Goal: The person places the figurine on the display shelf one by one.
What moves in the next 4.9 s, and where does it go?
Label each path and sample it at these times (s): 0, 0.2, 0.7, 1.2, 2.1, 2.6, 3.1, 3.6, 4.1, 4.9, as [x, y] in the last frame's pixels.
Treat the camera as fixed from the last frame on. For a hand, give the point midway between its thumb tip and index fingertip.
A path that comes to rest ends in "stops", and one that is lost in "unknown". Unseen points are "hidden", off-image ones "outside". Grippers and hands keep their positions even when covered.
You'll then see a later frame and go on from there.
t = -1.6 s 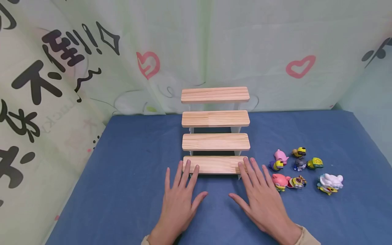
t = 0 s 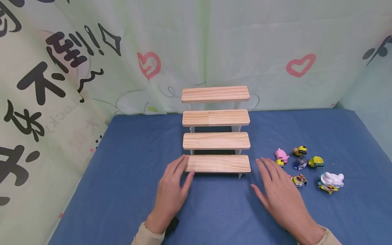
pink and green figurine: [278, 180] [278, 180] [278, 180] [278, 180] [276, 181] [275, 180] [274, 178] [271, 174] [267, 170] [262, 159]
left hand: [197, 163] [195, 162] [192, 159] stops
right hand: [257, 174] [261, 173] [269, 173] [273, 176] [275, 181] [274, 179] [272, 178] [270, 173] [266, 167] [262, 157]

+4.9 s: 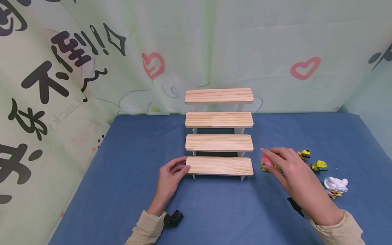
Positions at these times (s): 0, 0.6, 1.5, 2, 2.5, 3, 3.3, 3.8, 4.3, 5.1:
pink and green figurine: [268, 163] [263, 154] [251, 141] [246, 134] [239, 127] [231, 119] [228, 116] [223, 109] [215, 102] [205, 94]
right hand: [265, 160] [262, 154] [250, 140] [246, 132] [238, 126] [230, 118] [227, 114] [222, 108] [214, 101] [203, 93]

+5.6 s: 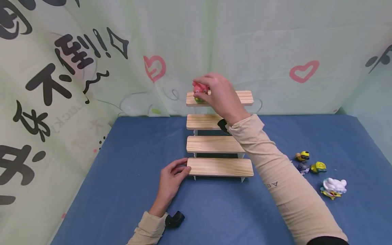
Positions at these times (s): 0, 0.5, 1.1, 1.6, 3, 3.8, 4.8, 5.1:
right hand: [199, 91] [196, 89] [197, 89] [197, 89] [207, 91] [215, 100] [233, 117] [239, 122]

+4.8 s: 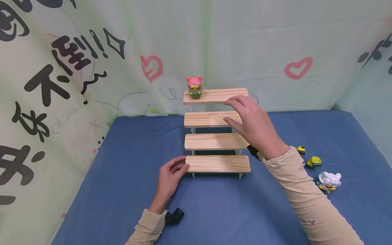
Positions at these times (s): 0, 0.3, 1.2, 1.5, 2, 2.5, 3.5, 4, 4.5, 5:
right hand: [229, 113] [235, 118] [253, 131] [258, 136] [265, 144] [270, 151] [277, 162] [279, 165] stops

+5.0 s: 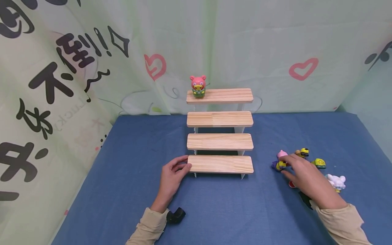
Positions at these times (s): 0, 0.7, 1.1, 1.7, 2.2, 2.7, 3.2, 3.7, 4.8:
yellow and purple figurine: [279, 165] [280, 165] [279, 162] [278, 157] [275, 153] [272, 147] [268, 139] [263, 132] [255, 118]
right hand: [283, 167] [284, 165] [283, 162] [280, 157] [277, 153] [274, 147] [269, 140] [265, 133] [258, 119]

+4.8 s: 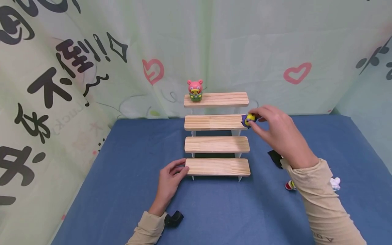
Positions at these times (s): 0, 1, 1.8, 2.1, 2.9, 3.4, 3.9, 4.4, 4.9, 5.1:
yellow and purple figurine: [249, 120] [238, 108] [229, 99] [228, 95] [224, 92] [222, 92] stops
right hand: [253, 121] [243, 109] [234, 97] [232, 94] [229, 90] stops

